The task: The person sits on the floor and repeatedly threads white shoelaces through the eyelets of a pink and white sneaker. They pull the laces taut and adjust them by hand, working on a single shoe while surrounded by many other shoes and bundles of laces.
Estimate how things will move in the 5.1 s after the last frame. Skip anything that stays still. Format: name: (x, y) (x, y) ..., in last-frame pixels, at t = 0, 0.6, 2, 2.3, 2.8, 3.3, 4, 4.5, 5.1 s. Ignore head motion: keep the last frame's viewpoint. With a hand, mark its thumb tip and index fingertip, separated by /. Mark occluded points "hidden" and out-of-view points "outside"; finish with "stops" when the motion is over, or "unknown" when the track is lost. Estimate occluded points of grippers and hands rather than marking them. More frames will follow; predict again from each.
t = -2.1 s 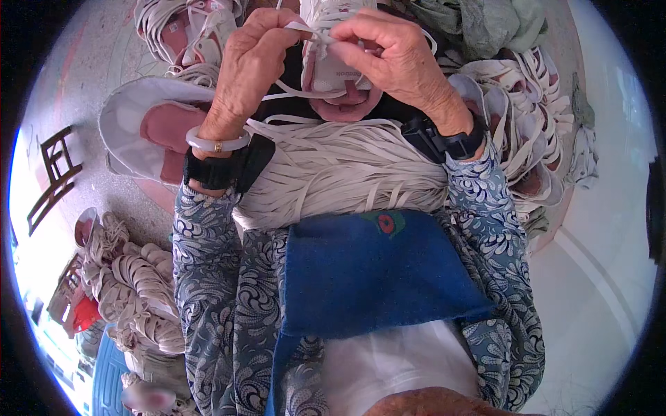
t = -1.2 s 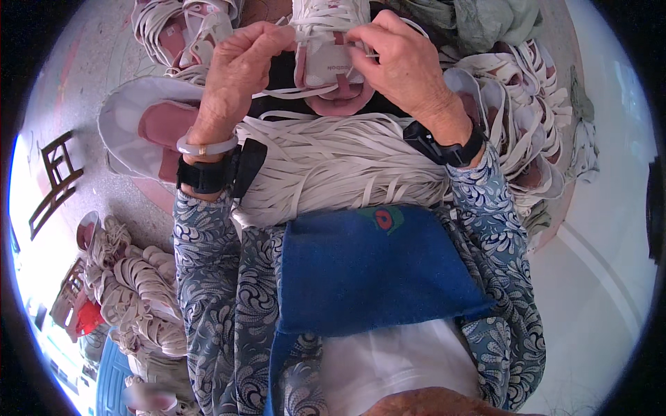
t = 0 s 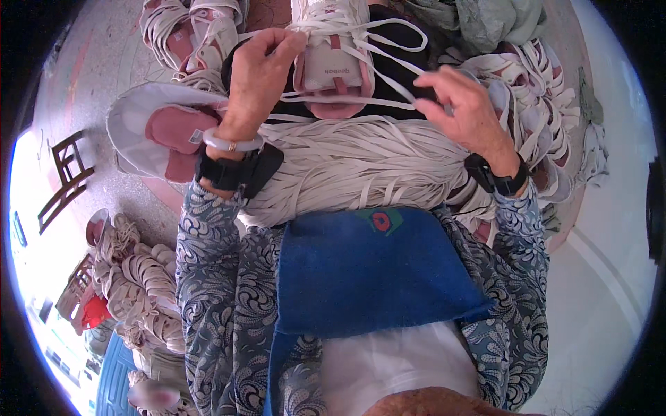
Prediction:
white shoelace: (369, 50) (340, 33) (351, 43) (342, 33) (338, 32) (332, 33) (328, 34) (333, 33) (347, 47)
left hand: (301, 38)/(297, 42) (316, 43)/(309, 35) (313, 39)/(313, 42) (319, 44)/(315, 42) (324, 41)/(316, 40) (320, 42)/(315, 35) (317, 45)/(319, 36) (279, 46)/(278, 65) (51, 202)/(52, 192)
right hand: (423, 101)/(429, 93) (355, 61)/(356, 51) (362, 29)/(364, 27) (360, 50)/(369, 47) (353, 44)/(358, 41) (348, 48)/(350, 49) (345, 40)/(342, 29) (341, 78)/(337, 64) (388, 159)/(393, 159)

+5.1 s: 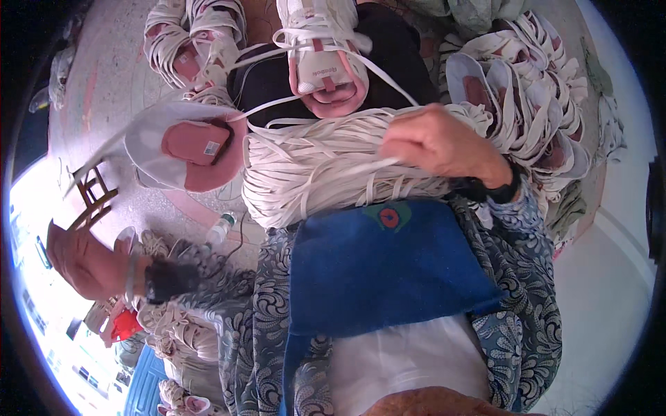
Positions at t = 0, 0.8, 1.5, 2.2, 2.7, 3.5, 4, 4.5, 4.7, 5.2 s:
white shoelace: (323, 48) (319, 48) (317, 46) (319, 49) (323, 52) (308, 44) (305, 47) (318, 46) (322, 46) (324, 48)
left hand: (75, 213)/(76, 204) (89, 217)/(93, 200) (302, 45)/(297, 38) (286, 40)/(289, 49) (292, 50)/(289, 59) (272, 38)/(266, 38) (300, 60)/(300, 48) (300, 52)/(303, 40) stops
right hand: (386, 151)/(393, 150) (394, 49)/(395, 37) (334, 51)/(335, 39) (342, 56)/(349, 49) (370, 54)/(369, 48) (333, 49)/(332, 41) (316, 53)/(315, 45) (340, 47)/(341, 39) (341, 51)/(343, 39) (340, 53)/(341, 42)

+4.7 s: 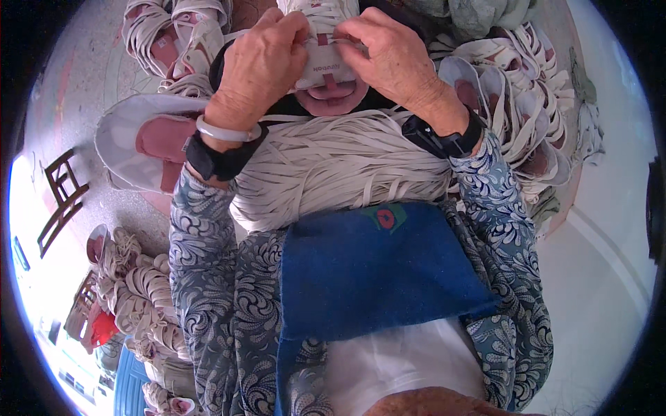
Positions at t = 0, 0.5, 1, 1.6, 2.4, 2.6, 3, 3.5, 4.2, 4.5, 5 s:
left hand: (296, 41)/(302, 29) (296, 45)/(303, 33) (301, 46)/(300, 36) (307, 53)/(308, 43) (302, 42)/(300, 34) (289, 55)/(283, 49) (240, 73)/(248, 61) (278, 28)/(278, 17) (271, 50)/(271, 40) (265, 68)/(261, 75) (262, 66)/(268, 64)
right hand: (344, 46)/(347, 33) (343, 48)/(345, 36) (342, 45)/(349, 39) (362, 53)/(362, 40) (373, 50)/(362, 46) (389, 54)/(378, 48) (408, 51)/(410, 44) (360, 43)/(356, 31) (384, 36)/(390, 33) (432, 9)/(413, 19) (421, 84)/(427, 77)

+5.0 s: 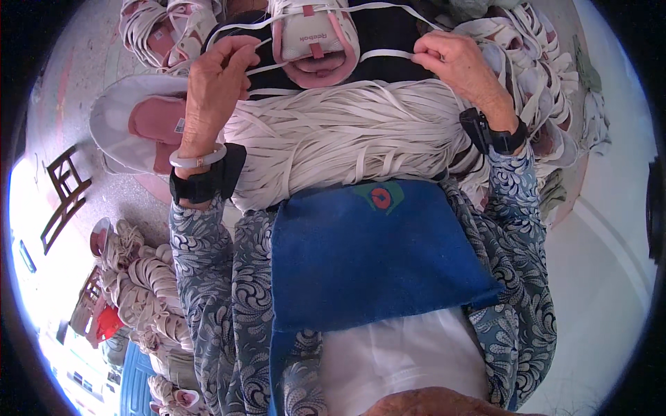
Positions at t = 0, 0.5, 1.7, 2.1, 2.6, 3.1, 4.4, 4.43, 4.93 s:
white shoelace: (312, 11) (308, 12) (306, 25) (297, 28) (298, 30) (305, 27) (333, 25) (334, 24) (327, 23)
left hand: (250, 46)/(257, 45) (249, 45)/(255, 41) (256, 55)/(257, 53) (267, 43)/(260, 32) (270, 48)/(268, 44) (270, 47)/(267, 39) (313, 14)/(309, 8) stops
right hand: (416, 58)/(422, 52) (379, 59)/(375, 48) (363, 29)/(357, 20) (322, 26)/(331, 20) (322, 30)/(332, 19) (331, 23)/(334, 20) (341, 2)/outside (338, 3)/outside (333, 19)/(323, 17)

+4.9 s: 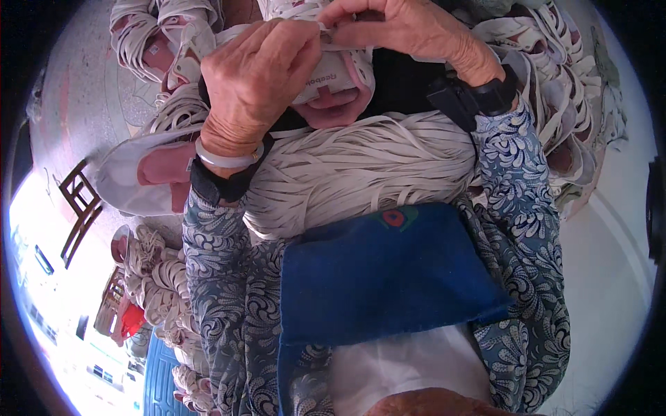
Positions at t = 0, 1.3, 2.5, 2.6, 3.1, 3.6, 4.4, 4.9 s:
white shoelace: (328, 44) (313, 40) (297, 40) (299, 38) (301, 35) (301, 38) (306, 34) (307, 34)
pink and white sneaker: (325, 61) (319, 63) (309, 58) stops
left hand: (310, 37)/(304, 34) (292, 50)/(289, 41) (209, 76)/(217, 79) (222, 67)/(218, 70) (252, 82)/(259, 73) (252, 69)/(258, 59) (255, 60)/(264, 49) (258, 57)/(259, 49)
right hand: (334, 41)/(322, 34) (350, 33)/(341, 22) (314, 14)/(334, 10) (331, 15)/(346, 11) (366, 30)/(370, 24) outside (398, 69)/(397, 58) (375, 37)/(372, 29)

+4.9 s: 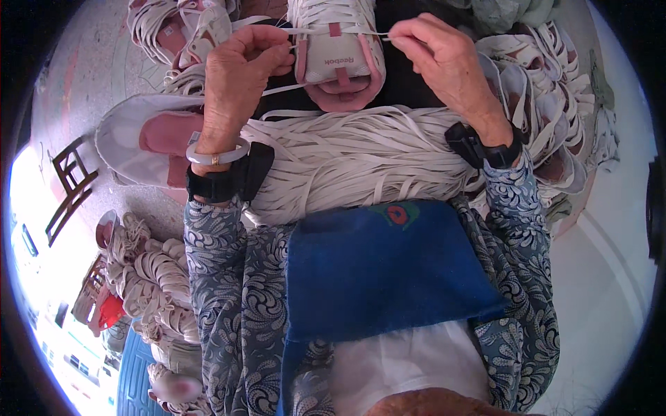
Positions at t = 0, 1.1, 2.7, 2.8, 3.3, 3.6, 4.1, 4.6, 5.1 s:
white shoelace: (334, 30) (335, 29) (333, 16) (332, 18) (313, 21) (338, 55) (352, 154) (372, 197) (401, 222)
pink and white sneaker: (337, 50) (339, 52) (337, 31) (337, 33) (339, 34) (337, 41) stops
left hand: (283, 45)/(284, 38) (289, 31)/(280, 27) (310, 29)/(306, 23) (314, 26)/(306, 22) (315, 84)/(302, 80) (424, 268)/(424, 259) (334, 48)/(376, 60) (374, 259)/(377, 263) (395, 240)/(387, 244)
right hand: (397, 42)/(395, 35) (385, 42)/(382, 33) (363, 40)/(362, 23) (363, 41)/(362, 25) (355, 22)/(357, 18) (334, 105)/(327, 105) (345, 343)/(336, 338) (374, 386)/(358, 384) outside

